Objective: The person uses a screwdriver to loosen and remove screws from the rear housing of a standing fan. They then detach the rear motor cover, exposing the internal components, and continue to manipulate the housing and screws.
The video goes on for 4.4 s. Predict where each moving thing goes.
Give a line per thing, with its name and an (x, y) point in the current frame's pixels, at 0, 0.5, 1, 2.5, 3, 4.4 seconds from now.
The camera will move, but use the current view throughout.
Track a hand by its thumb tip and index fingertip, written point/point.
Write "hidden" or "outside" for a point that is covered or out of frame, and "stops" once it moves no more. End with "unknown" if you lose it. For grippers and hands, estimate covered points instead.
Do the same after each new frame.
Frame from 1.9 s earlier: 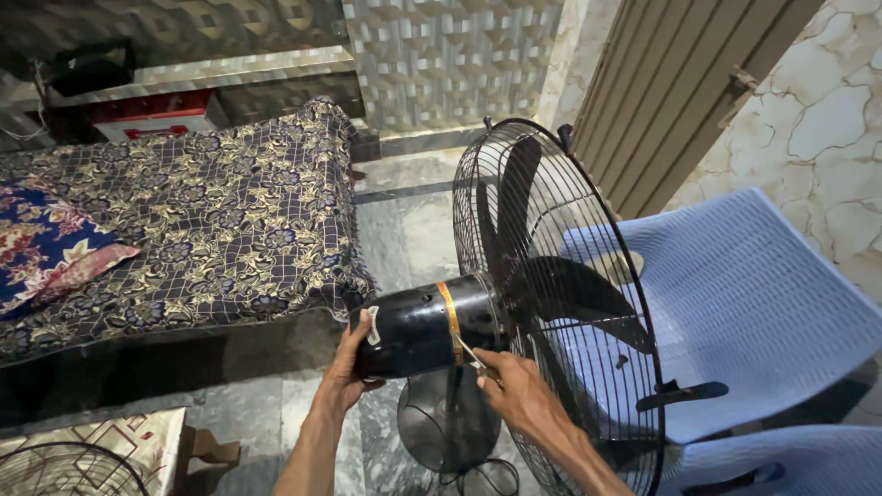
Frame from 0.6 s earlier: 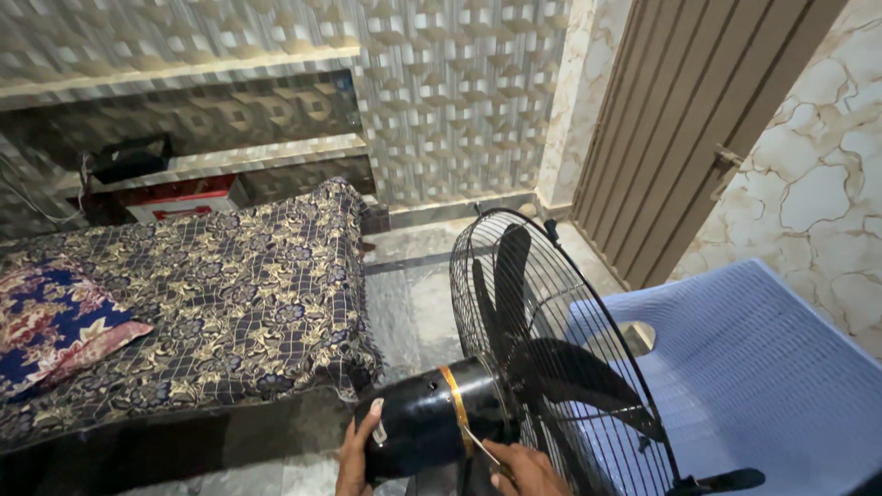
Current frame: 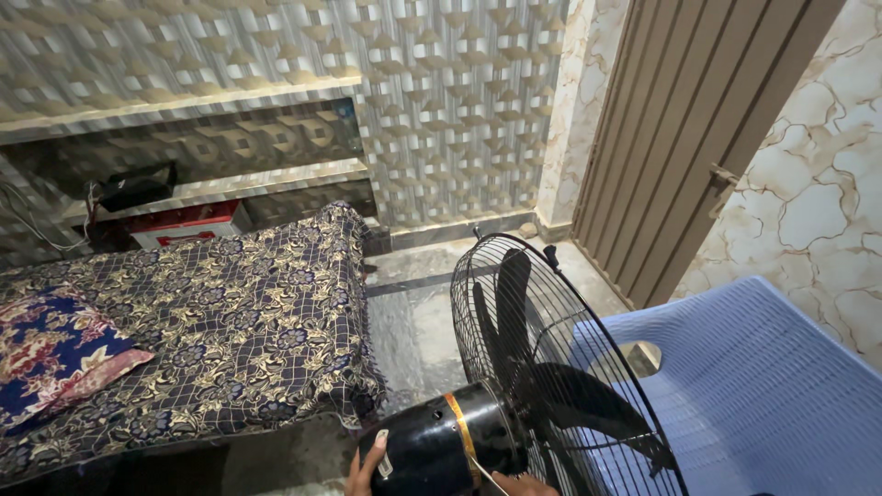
right hand: (492, 483)/(484, 460) (481, 474)/(480, 454) (471, 481)/(476, 466) (480, 481)/(477, 458) (478, 481)/(477, 458) (487, 476)/(474, 442)

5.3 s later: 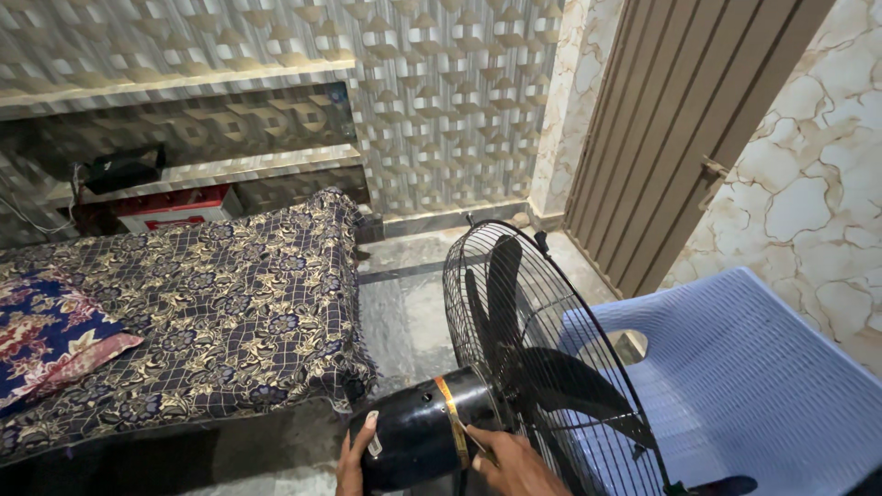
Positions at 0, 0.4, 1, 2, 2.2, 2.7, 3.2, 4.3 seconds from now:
left hand: (368, 420)/(375, 409) (368, 418)/(370, 414) (369, 420)/(378, 410) (467, 459)/(451, 366) (464, 459)/(451, 367) (464, 459)/(450, 367) (465, 460)/(450, 365) (426, 384)/(415, 378)
right hand: (476, 463)/(474, 424) (479, 463)/(475, 426) (485, 460)/(481, 426) (481, 455)/(481, 420) (479, 461)/(482, 424) (481, 454)/(484, 424) (488, 452)/(487, 425) (483, 466)/(485, 438)

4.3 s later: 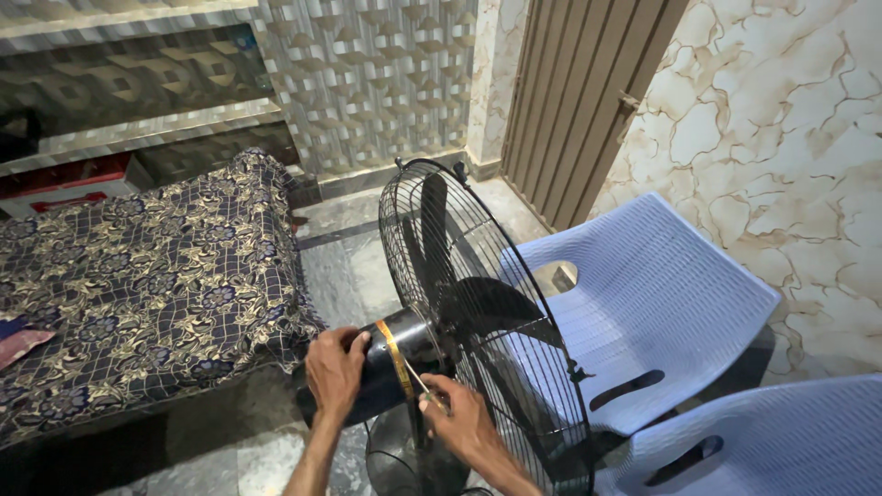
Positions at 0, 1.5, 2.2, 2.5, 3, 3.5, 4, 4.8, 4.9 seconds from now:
green-handled screwdriver: (429, 393) (426, 404) (331, 418) hidden hidden hidden hidden (316, 389) (320, 383)
small black fan knob: hidden hidden (522, 347) (522, 347) (522, 347) (490, 331) (603, 309) (342, 346) (342, 342)
left hand: (363, 335)/(352, 331) (362, 362)/(358, 359) (324, 417)/(350, 419) (250, 428)/(278, 425) (211, 425)/(239, 419) (211, 420)/(236, 415) (270, 430)/(284, 433) (360, 393)/(367, 386) (364, 394)/(371, 379)
right hand: (422, 401)/(425, 376) (425, 425)/(426, 396) (435, 493)/(422, 466) (543, 407)/(534, 416) (510, 329)/(513, 317) (514, 369)/(521, 365) (668, 359)/(673, 348) (421, 404)/(405, 378) (416, 403)/(399, 376)

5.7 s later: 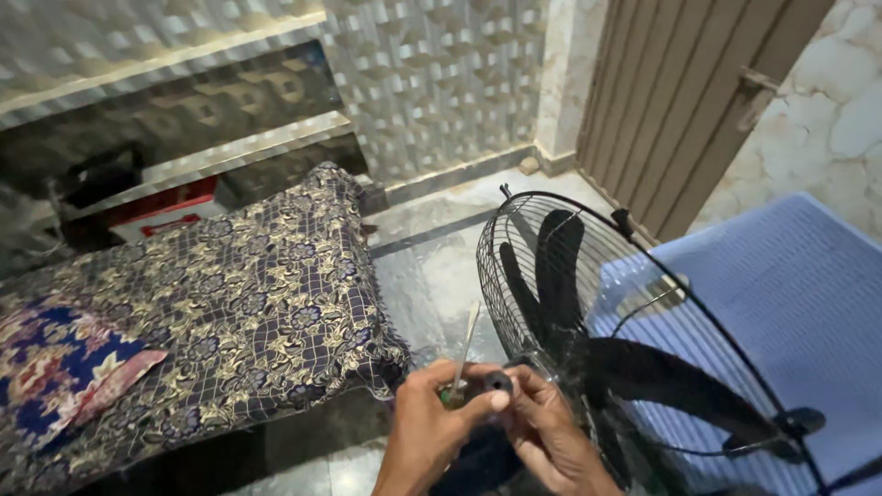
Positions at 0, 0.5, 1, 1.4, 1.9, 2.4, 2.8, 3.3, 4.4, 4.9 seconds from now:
small black fan knob: (498, 386) (501, 362) (519, 368) (514, 372) (503, 381) (499, 381) (507, 386) (510, 387) (527, 391) (540, 393)
left hand: (502, 389)/(492, 367) (494, 385)/(489, 383) (491, 383)/(486, 384) (485, 382)/(481, 383) (482, 381)/(478, 383) (478, 382)/(475, 383) (481, 380)/(477, 382) (481, 379)/(477, 381) (489, 381)/(485, 383) (493, 380)/(485, 384)
right hand: (511, 388)/(506, 384) (513, 395)/(505, 380) (499, 405)/(503, 393) (501, 402)/(502, 376) (493, 397)/(497, 382) (491, 397)/(498, 384) (511, 404)/(498, 385) (508, 409)/(493, 378) (536, 384)/(526, 379) (526, 394)/(528, 390)

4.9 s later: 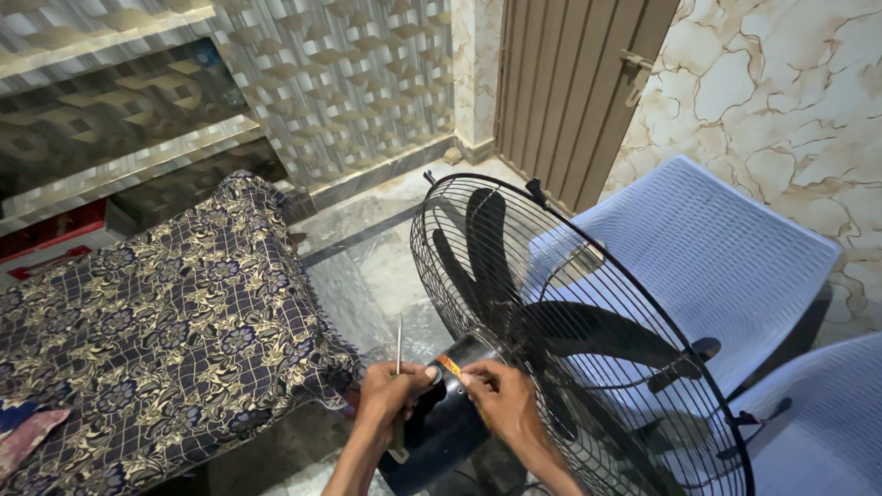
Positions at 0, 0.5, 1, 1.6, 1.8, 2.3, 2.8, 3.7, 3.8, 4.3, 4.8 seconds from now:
green-handled screwdriver: (398, 369) (401, 363) (406, 360) (400, 353) (389, 363) (398, 353) (407, 339) (421, 341) stops
left hand: (431, 372)/(425, 377) (430, 369)/(423, 379) (435, 371)/(428, 381) (413, 366)/(404, 358) (385, 377)/(378, 349) (400, 363)/(395, 344) (419, 346)/(406, 320) (437, 339)/(422, 322) (443, 337)/(428, 316) (430, 345)/(426, 314) (417, 349)/(421, 313)
right hand: (464, 379)/(466, 375) (446, 388)/(442, 370) (440, 384)/(437, 370) (444, 382)/(442, 370) (440, 383)/(439, 372) (438, 381)/(442, 371) (438, 381)/(441, 372) (445, 381)/(441, 366) (450, 380)/(443, 368) (446, 380)/(446, 377) (442, 382)/(439, 371)

